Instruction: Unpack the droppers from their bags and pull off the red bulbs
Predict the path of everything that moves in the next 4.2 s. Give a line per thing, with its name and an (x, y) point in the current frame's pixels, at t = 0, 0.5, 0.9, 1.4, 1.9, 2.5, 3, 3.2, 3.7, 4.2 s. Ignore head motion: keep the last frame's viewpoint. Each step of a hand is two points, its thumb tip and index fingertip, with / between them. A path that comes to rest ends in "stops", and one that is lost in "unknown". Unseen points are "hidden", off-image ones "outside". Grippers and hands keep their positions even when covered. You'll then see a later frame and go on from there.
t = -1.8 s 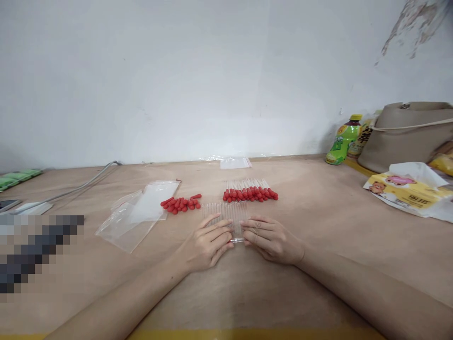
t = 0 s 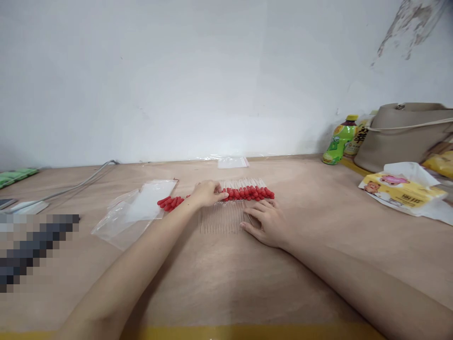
clear glass dropper tube: (224, 184) (222, 179) (240, 217) (237, 228) (237, 230) (238, 233) (241, 226) (245, 216) (256, 205) (256, 209)
red rubber bulb: (223, 194) (217, 186) (223, 222) (228, 229) (229, 230) (229, 234) (206, 212) (199, 204) (182, 188) (174, 185)
left hand: (227, 194)/(220, 195) (218, 189)/(214, 194) (217, 226)/(218, 225) (230, 235)/(233, 225) (231, 234)/(236, 230) (229, 236)/(232, 236) (220, 231)/(225, 229) (204, 214)/(210, 208) (187, 191)/(183, 188) (187, 183)/(181, 190)
right hand: (243, 224)/(244, 213) (246, 221)/(245, 204) (248, 226)/(244, 206) (241, 229)/(238, 225) (240, 231)/(235, 231) (242, 236)/(239, 237) (251, 229)/(244, 226) (254, 217)/(250, 216) (261, 208)/(256, 205) (259, 207)/(255, 207)

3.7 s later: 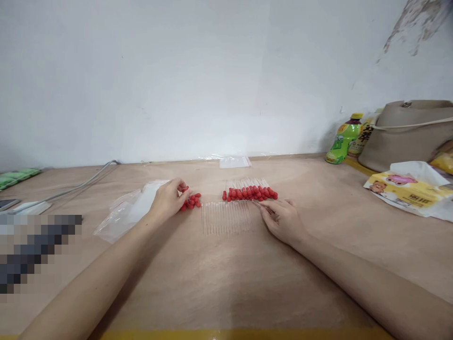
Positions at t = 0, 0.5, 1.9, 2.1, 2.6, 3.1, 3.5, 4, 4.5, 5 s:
clear glass dropper tube: (226, 185) (226, 185) (234, 197) (246, 222) (241, 231) (242, 235) (243, 235) (260, 204) (260, 207) (256, 217)
red rubber bulb: (224, 195) (224, 195) (222, 211) (230, 226) (233, 232) (214, 214) (200, 202) (184, 188) (183, 195) hidden
left hand: (189, 191)/(185, 189) (189, 183)/(183, 190) (219, 215)/(216, 214) (225, 228)/(225, 226) (235, 235)/(240, 228) (236, 238)/(240, 233) (231, 239)/(235, 235) (186, 190)/(189, 188) (192, 192)/(186, 199) (189, 191)/(186, 201)
right hand: (264, 208)/(259, 206) (262, 208)/(258, 207) (252, 217)/(255, 191) (250, 222)/(246, 206) (245, 233)/(243, 229) (245, 237)/(241, 237) (249, 237)/(242, 237) (265, 208)/(259, 203) (266, 207)/(262, 206) (254, 214)/(254, 209)

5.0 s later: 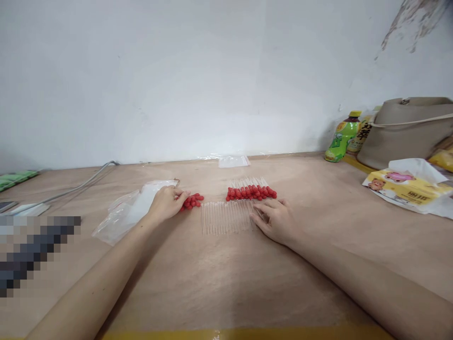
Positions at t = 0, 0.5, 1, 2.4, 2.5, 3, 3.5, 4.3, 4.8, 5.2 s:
clear glass dropper tube: hidden hidden (228, 183) (241, 231) (242, 230) (241, 232) (256, 213) (262, 206) (259, 216) hidden
red rubber bulb: hidden hidden (225, 190) (233, 232) (235, 232) (233, 233) (198, 216) (157, 196) hidden hidden
left hand: (188, 191)/(185, 201) (228, 199)/(222, 196) (230, 190)/(225, 194) (235, 232)/(240, 226) (236, 233)/(241, 226) (234, 234)/(238, 232) (214, 221)/(218, 217) (161, 186)/(162, 195) (212, 193)/(204, 195) (212, 190)/(206, 191)
right hand: (254, 213)/(253, 208) (248, 223)/(251, 210) (254, 212)/(254, 204) (242, 233)/(239, 228) (242, 231)/(239, 230) (245, 234)/(242, 235) (259, 219)/(253, 217) (266, 207)/(261, 205) (258, 210)/(257, 205) (257, 209)/(255, 210)

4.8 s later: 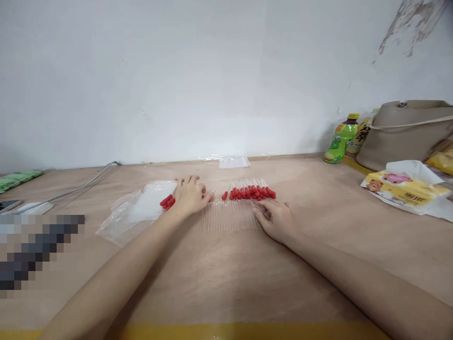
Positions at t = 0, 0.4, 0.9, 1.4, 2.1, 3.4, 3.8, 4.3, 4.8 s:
clear glass dropper tube: (214, 186) (216, 186) (230, 213) (239, 225) (239, 233) (256, 207) (255, 213) hidden hidden
red rubber bulb: (210, 197) (211, 205) (213, 216) (226, 225) (232, 234) (183, 185) (180, 193) hidden hidden
red rubber bulb: (224, 195) (224, 195) (224, 195) (224, 195) (224, 195) (224, 195) (224, 195) (224, 195) (215, 188)
left hand: (212, 193)/(204, 195) (212, 190)/(207, 191) (216, 217)/(212, 217) (226, 229)/(226, 226) (231, 235)/(235, 232) (184, 186)/(180, 182) (185, 187)/(183, 192) (220, 197)/(218, 194) (215, 191)/(211, 190)
right hand: (257, 210)/(256, 206) (256, 209)/(254, 210) (265, 202)/(258, 201) (245, 230)/(241, 224) (242, 236)/(237, 235) (259, 210)/(254, 208) (256, 209)/(252, 209) (246, 220)/(248, 210) (261, 203)/(258, 199)

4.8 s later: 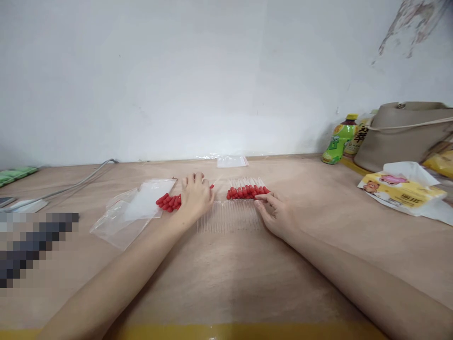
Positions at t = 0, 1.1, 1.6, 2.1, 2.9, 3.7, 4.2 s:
clear glass dropper tube: (221, 181) (235, 226) (236, 232) (237, 231) (254, 204) (261, 205) (258, 213)
red rubber bulb: (212, 187) (227, 228) (227, 233) (198, 217) (166, 199) (148, 196) hidden
left hand: (212, 190)/(208, 190) (228, 230)/(233, 226) (227, 235)/(233, 234) (220, 234)/(228, 231) (170, 193)/(167, 196) (158, 187)/(159, 193) (214, 203)/(216, 198)
right hand: (258, 202)/(255, 199) (239, 229)/(233, 223) (242, 235)/(235, 236) (247, 233)/(237, 230) (258, 206)/(253, 203) (266, 206)/(261, 202) (262, 210)/(255, 206)

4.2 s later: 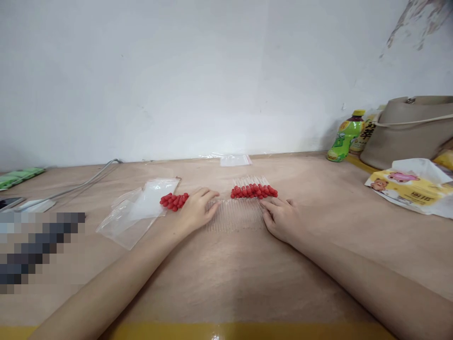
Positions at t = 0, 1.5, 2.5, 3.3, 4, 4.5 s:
clear glass dropper tube: hidden (239, 219) (241, 230) (242, 235) (268, 200) (268, 203)
red rubber bulb: hidden (222, 222) (233, 230) (232, 236) (164, 181) (171, 190)
left hand: (218, 201)/(220, 196) (217, 229)/(222, 226) (234, 231)/(242, 225) (233, 238)/(237, 234) (176, 182)/(171, 180) (178, 179)/(174, 190)
right hand: (267, 208)/(260, 205) (247, 224)/(241, 209) (243, 232)/(236, 226) (251, 238)/(241, 232) (274, 205)/(271, 202) (276, 208)/(270, 205)

